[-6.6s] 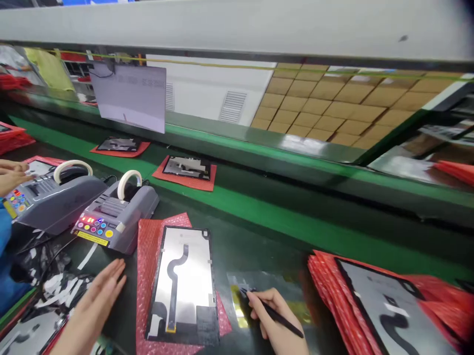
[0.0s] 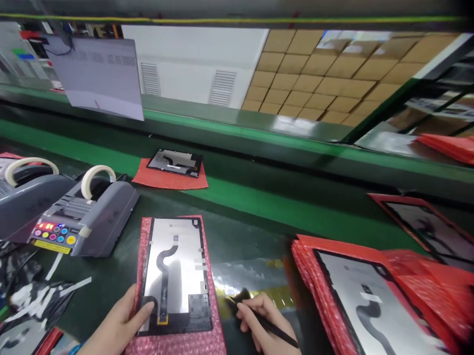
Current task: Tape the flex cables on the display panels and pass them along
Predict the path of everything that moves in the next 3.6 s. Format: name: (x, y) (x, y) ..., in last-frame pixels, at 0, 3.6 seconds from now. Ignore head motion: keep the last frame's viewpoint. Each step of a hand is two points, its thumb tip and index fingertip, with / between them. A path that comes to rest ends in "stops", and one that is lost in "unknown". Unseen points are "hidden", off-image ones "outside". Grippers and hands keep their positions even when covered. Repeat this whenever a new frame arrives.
black tweezers: (267, 323) (185, 275)
display panel on red bubble wrap: (176, 274) (166, 270)
left hand: (156, 302)/(151, 299) outside
right hand: (240, 304)/(244, 314) (157, 274)/(185, 275)

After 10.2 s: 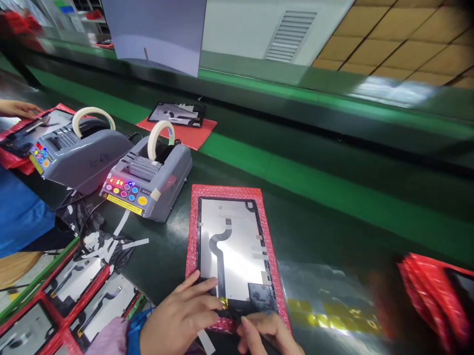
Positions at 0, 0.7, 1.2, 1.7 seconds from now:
white tape strip: (206, 341) (211, 281) (214, 247) (212, 246)

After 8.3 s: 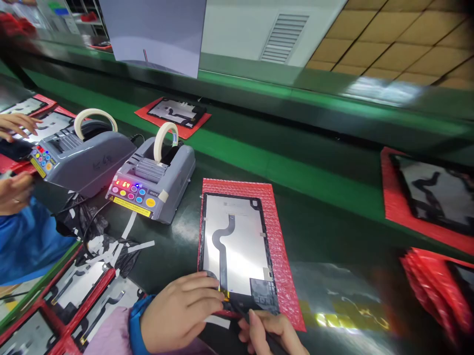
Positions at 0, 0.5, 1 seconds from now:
white tape strip: (217, 321) (225, 288) (233, 256)
left hand: (208, 312)/(226, 310) outside/(253, 352) (230, 331)/(246, 327)

